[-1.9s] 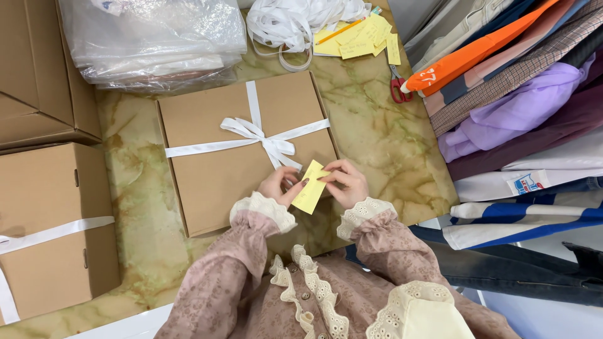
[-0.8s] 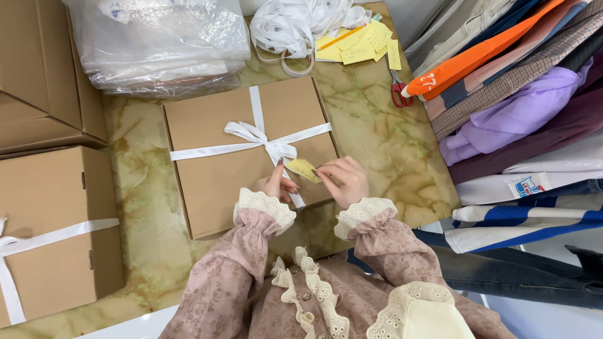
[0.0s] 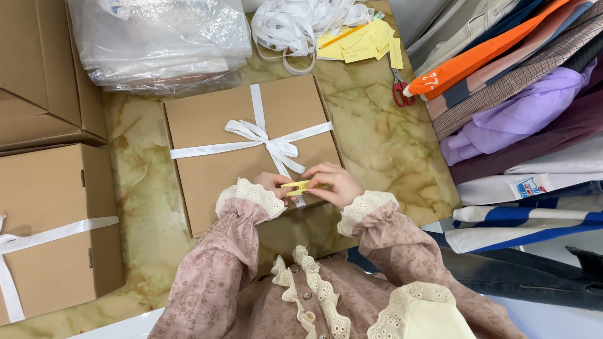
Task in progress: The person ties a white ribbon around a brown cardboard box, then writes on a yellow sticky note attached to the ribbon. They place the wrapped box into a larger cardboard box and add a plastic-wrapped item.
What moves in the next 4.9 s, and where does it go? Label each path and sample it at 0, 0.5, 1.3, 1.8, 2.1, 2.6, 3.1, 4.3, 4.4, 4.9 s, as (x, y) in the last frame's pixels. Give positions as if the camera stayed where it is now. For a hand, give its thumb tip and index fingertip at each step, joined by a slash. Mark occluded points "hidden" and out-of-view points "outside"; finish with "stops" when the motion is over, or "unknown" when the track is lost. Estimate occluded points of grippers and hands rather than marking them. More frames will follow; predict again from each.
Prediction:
folded yellow sticky note: (297, 187) (298, 187) (298, 189) (304, 169) (309, 164) (307, 162) (304, 141) (296, 103) stops
left hand: (295, 192)/(298, 188) (294, 178)/(298, 187) (294, 194)/(296, 186) (289, 176)/(289, 174) (295, 174)/(294, 177) (299, 172)/(295, 184) (289, 148)/(283, 160) (289, 135)/(280, 109) stops
right hand: (308, 189)/(311, 189) (309, 188)/(312, 188) (307, 188)/(306, 187) (311, 172)/(309, 167) (298, 163)/(303, 182) (315, 145)/(315, 167) (317, 125)/(320, 140) (330, 54)/(331, 41) (332, 53)/(330, 48) (324, 43)/(325, 38)

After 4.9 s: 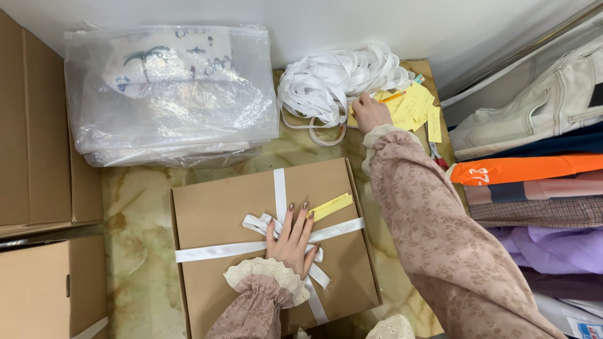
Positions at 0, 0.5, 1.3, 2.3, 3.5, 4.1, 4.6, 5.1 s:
folded yellow sticky note: (331, 206) (331, 213) (332, 219) (331, 218) (328, 219) (320, 220) (317, 224) (312, 225)
orange pencil with eraser: (384, 100) (389, 132) (353, 220) (352, 200) (357, 195) (359, 188) (357, 202) (360, 206)
left hand: (317, 246)/(311, 215) (316, 251)/(311, 220) (317, 255)/(311, 226) (317, 256)/(313, 229) (319, 253)/(319, 229) (316, 252)/(315, 228) stops
right hand: (357, 111)/(360, 107) (415, 131)/(415, 125) (363, 217)/(370, 212) (359, 219)/(355, 196) (344, 180)/(331, 200) (320, 185)/(322, 199) (315, 195)/(311, 203) (314, 198)/(310, 212)

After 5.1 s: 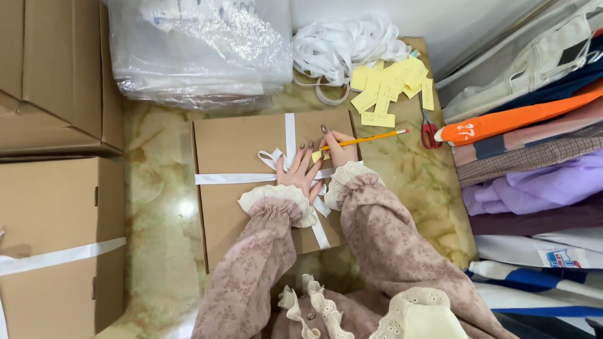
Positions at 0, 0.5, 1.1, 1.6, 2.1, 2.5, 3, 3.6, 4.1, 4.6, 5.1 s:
orange pencil with eraser: (364, 139) (357, 144) (352, 147) (353, 145) stops
right hand: (324, 130)/(319, 144) (318, 138)/(322, 151) (314, 142)/(321, 151) (313, 142)/(321, 153) (315, 142)/(325, 153) (316, 143)/(323, 155) (318, 141)/(326, 154) stops

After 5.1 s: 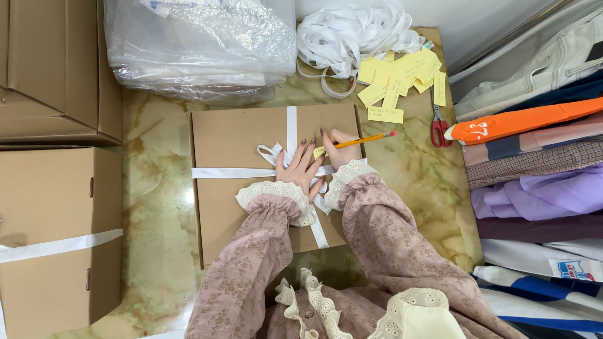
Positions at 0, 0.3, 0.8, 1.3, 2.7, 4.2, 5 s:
orange pencil with eraser: (361, 141) (363, 141) (374, 134) (372, 138) stops
right hand: (322, 134)/(332, 149) (324, 133)/(332, 147) (330, 129)/(336, 144) (328, 131)/(335, 144) (329, 132)/(337, 147) (334, 131)/(340, 148) (337, 131)/(341, 147)

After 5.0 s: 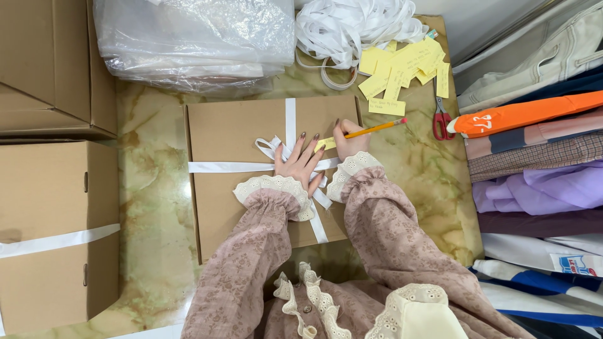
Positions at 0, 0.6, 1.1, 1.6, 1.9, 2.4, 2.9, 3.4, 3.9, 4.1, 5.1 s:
folded yellow sticky note: (328, 143) (331, 142) (331, 142) (330, 142) (331, 143) (331, 143) (331, 143) (334, 141) (340, 140) stops
orange pencil with eraser: (371, 130) (382, 132) (376, 133) (378, 130) (377, 131) (378, 129) (378, 128) (394, 122) (396, 128) (389, 139) (389, 139)
left hand: (322, 175)/(322, 151) (322, 175)/(323, 152) (321, 175)/(322, 150) (322, 176)/(323, 152) (321, 176)/(322, 152) (321, 175)/(322, 152) (321, 175)/(322, 152) (325, 175)/(325, 148) (342, 171)/(340, 143) stops
right hand: (337, 123)/(342, 140) (336, 120)/(341, 136) (333, 123)/(342, 137) (337, 122)/(345, 139) (336, 122)/(345, 138) (341, 122)/(347, 139) (342, 123)/(347, 139) (344, 113)/(346, 122) (345, 118)/(348, 123) (346, 123)/(348, 125) (347, 126)/(352, 134)

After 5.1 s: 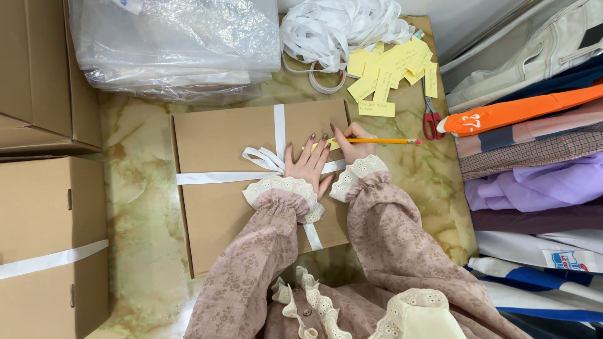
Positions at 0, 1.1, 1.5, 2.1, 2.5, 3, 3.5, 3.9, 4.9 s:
folded yellow sticky note: (330, 145) (331, 146) (332, 145) (332, 145) (332, 145) (332, 145) (333, 145) (333, 145) (318, 148)
orange pencil with eraser: (379, 141) (377, 143) (377, 144) (382, 142) (381, 142) (383, 143) (383, 143) (394, 139) (374, 137)
left hand: (333, 177)/(328, 148) (333, 177)/(330, 150) (333, 178)/(329, 150) (332, 178)/(329, 150) (332, 177)/(329, 149) (333, 177)/(329, 149) (332, 177)/(329, 150) (333, 178)/(329, 150) (313, 186)/(310, 157)

